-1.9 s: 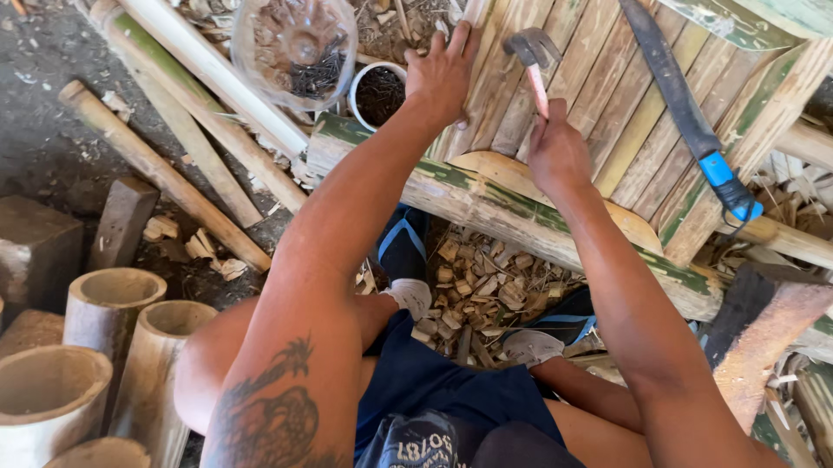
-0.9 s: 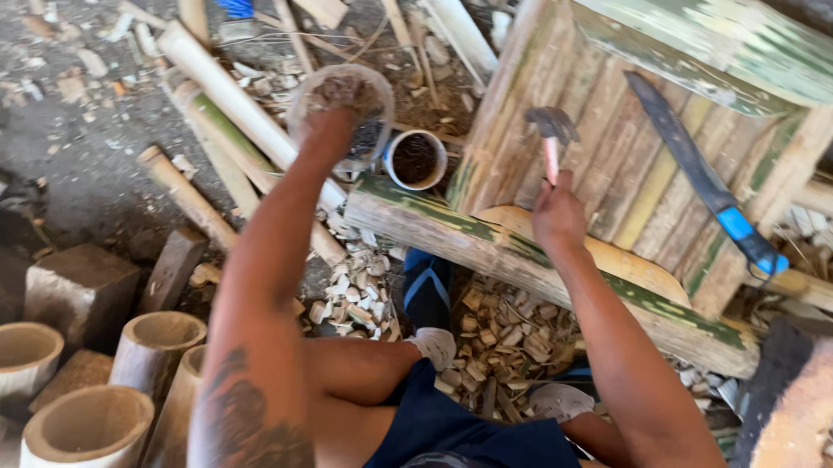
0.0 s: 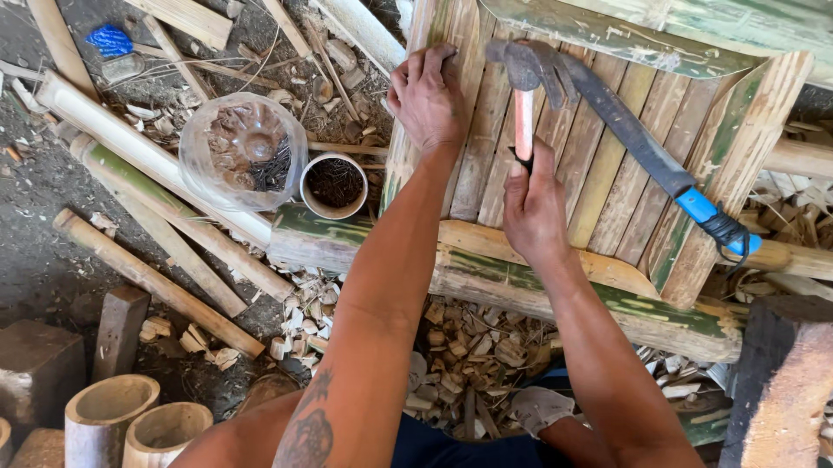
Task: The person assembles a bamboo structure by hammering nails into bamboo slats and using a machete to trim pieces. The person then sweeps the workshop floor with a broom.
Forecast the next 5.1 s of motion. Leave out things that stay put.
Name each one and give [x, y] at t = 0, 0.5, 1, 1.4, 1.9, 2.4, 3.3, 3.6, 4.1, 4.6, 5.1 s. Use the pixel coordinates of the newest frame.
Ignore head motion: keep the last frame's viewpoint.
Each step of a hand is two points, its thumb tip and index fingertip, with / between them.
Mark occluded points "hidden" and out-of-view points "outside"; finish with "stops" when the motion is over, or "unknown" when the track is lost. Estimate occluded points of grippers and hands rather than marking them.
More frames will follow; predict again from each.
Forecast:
claw hammer: [523, 114] [519, 99] [511, 91] [534, 87] [540, 137] [550, 92] [482, 91] [486, 159] [459, 183] [520, 227] [505, 224]
pale bamboo slat: [458, 45] [456, 49] [455, 47] [455, 59] [452, 62] [456, 58] [437, 74] [438, 109] stops
left hand: [455, 59]/[451, 51] [455, 62]/[452, 49] [452, 65]/[452, 50] [441, 86]/[428, 25] [439, 79]/[421, 15] [442, 82]/[423, 21] [453, 71]/[416, 35] [385, 82]/[394, 78] [254, 168]/[262, 156] [448, 198]/[406, 146] [429, 221]/[396, 200]
right hand: [518, 167]/[526, 140] [506, 143]/[509, 126] [510, 146]/[518, 139] [512, 145]/[518, 127] [510, 127]/[514, 121] [522, 138]/[523, 119] [486, 131]/[502, 124] [468, 187]/[469, 195] [442, 212]/[447, 217] [492, 244]/[489, 245] [480, 245]/[481, 244]

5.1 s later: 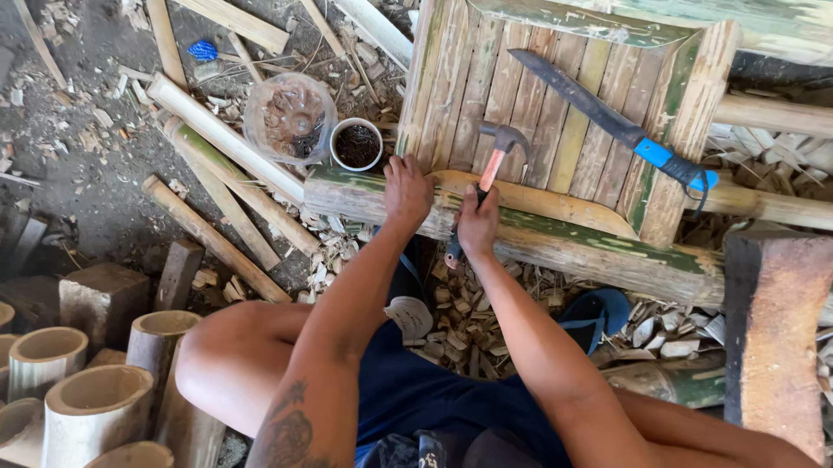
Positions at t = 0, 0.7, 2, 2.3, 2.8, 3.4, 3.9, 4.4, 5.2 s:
claw hammer: [492, 169] [486, 171] [386, 112] [410, 112] [502, 152] [519, 185] [523, 174] [476, 190] [472, 37]
pale bamboo slat: [440, 85] [438, 81] [430, 82] [420, 67] [436, 85] [443, 71] [447, 63] [444, 9] [329, 8]
left hand: [432, 178]/[405, 159] [414, 182]/[410, 149] [403, 171]/[396, 142] [415, 165]/[400, 137] [400, 117]/[400, 89] [430, 140]/[427, 99] [431, 155]/[425, 97] [378, 107]/[390, 59] [366, 61]/[343, 33]
right hand: [472, 186]/[473, 190] [479, 184]/[473, 191] [385, 116]/[388, 119] [416, 122]/[413, 120] [502, 144]/[507, 135] [528, 183]/[538, 177] [520, 181]/[520, 174] [495, 190]/[479, 182] outside

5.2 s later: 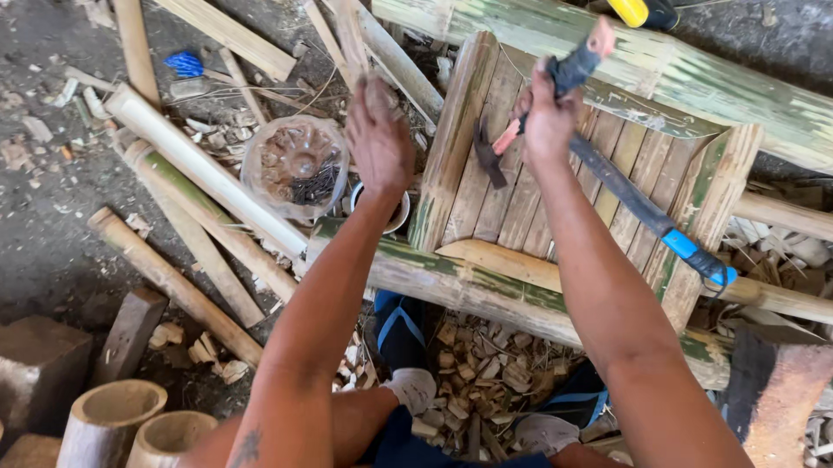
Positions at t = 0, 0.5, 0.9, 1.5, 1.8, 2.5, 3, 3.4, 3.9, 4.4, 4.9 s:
claw hammer: [527, 117] [515, 83] [520, 130] [513, 114] [510, 106] [466, 252] [389, 209] [402, 159] [401, 182] stops
pale bamboo slat: [351, 45] [373, 79] stops
yellowish flat bamboo strip: [208, 257] [208, 257] [208, 257] [208, 257] [208, 257] [208, 257] [208, 257] [208, 257] [188, 238] [225, 219] [369, 249]
left hand: [398, 119]/[376, 86] [473, 105]/[483, 83] [483, 111]/[489, 99] [473, 101]/[484, 83] [472, 106]/[483, 96] [388, 197]/[406, 184] [204, 206]/[205, 199] [202, 279]/[197, 271] [252, 280]/[223, 284] [294, 254]/[300, 242] [369, 276]/[388, 221]
right hand: [541, 69]/[543, 74] [532, 9]/[531, 23] [585, 76]/[580, 91] unknown

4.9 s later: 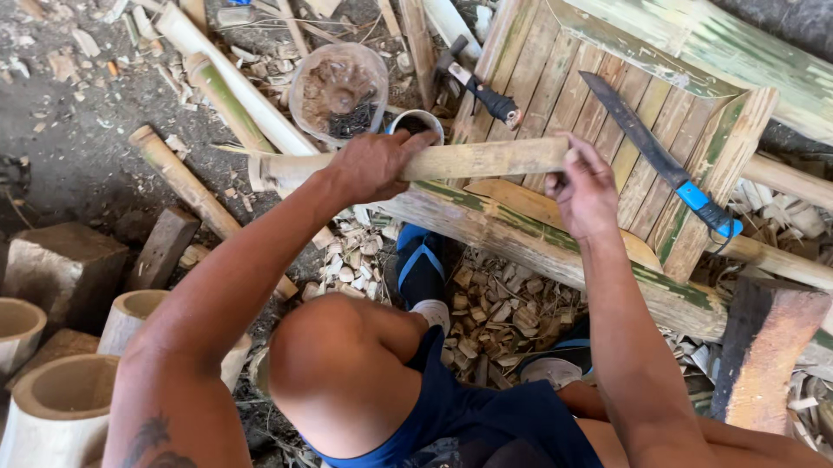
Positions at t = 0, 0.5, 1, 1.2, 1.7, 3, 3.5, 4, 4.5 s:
machete with blue handle: [653, 152] [653, 152] [653, 152] [659, 152] outside [826, 336] [819, 336] [806, 350] [802, 340]
yellowish flat bamboo strip: [416, 162] [419, 105] [500, 107] [508, 108] [694, 317] [678, 370] [665, 358] [670, 348] [708, 329]
left hand: [413, 189]/[438, 134] [435, 63]/[451, 81] [500, 109]/[493, 78] [516, 112]/[504, 84] [763, 318]/[736, 284] [772, 355]/[719, 352] [750, 360]/[698, 347] [750, 359]/[700, 326] [721, 342]/[697, 304]
right hand: [575, 146]/[564, 132] [424, 133]/[430, 107] [651, 181]/[661, 167] [669, 199]/[698, 169] outside [764, 374]/[779, 377] [755, 377]/[764, 383] [741, 373]/[746, 378] [737, 367]/[744, 370]

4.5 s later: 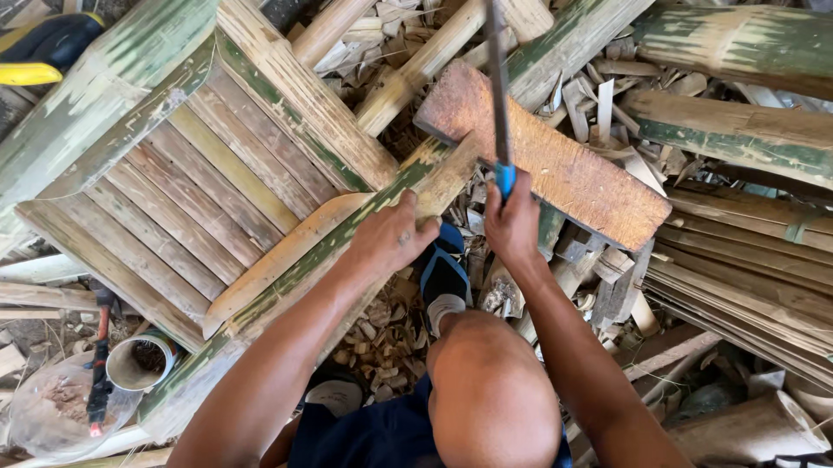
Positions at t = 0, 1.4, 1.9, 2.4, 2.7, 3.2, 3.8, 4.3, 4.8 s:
machete with blue handle: [500, 110] [510, 114] [513, 126] [484, 123] [494, 122] [482, 102] [482, 106] [459, 131] [479, 123]
yellowish flat bamboo strip: [410, 227] [433, 292] [429, 295] [413, 293] [411, 281] [399, 272] [387, 260] [302, 172] [309, 205]
left hand: [432, 220]/[406, 199] [470, 191]/[472, 199] [468, 194]/[458, 198] [459, 198]/[447, 210] [458, 195]/[448, 209] [453, 194]/[436, 195] [446, 202]/[428, 199] [410, 183]/[382, 169] [340, 213]/[339, 156]
right hand: [495, 187]/[506, 177] [494, 195]/[501, 184] [486, 189]/[503, 176] [485, 195]/[502, 185] [489, 185]/[505, 171] [487, 180]/[500, 167] [485, 177]/[499, 165] [491, 199]/[505, 199] [488, 188]/[506, 191]

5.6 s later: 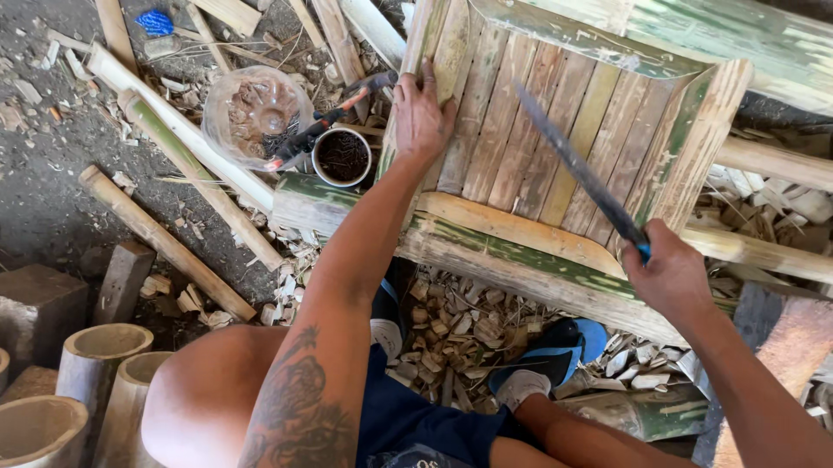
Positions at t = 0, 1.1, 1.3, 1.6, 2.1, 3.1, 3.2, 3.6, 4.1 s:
machete with blue handle: [592, 185] [519, 234] [603, 248] [781, 278] outside outside outside outside outside
yellowish flat bamboo strip: [436, 110] [442, 108] [434, 123] [433, 139] [702, 334] [704, 365] [713, 359] [726, 365] [719, 348]
left hand: [453, 102]/[422, 57] [463, 99]/[435, 52] [453, 100]/[438, 62] [449, 136]/[460, 128] [664, 342]/[706, 311] [677, 369]/[702, 345] [696, 377]/[722, 349] [717, 381]/[718, 358] [701, 369]/[698, 351]
right hand: [621, 245]/[640, 240] [549, 252]/[565, 247] [667, 296]/[687, 293] [759, 359]/[780, 372] [757, 408]/[771, 411] [759, 385]/[784, 391] [776, 387]/[805, 398] [818, 414]/outside [772, 376]/[781, 388]

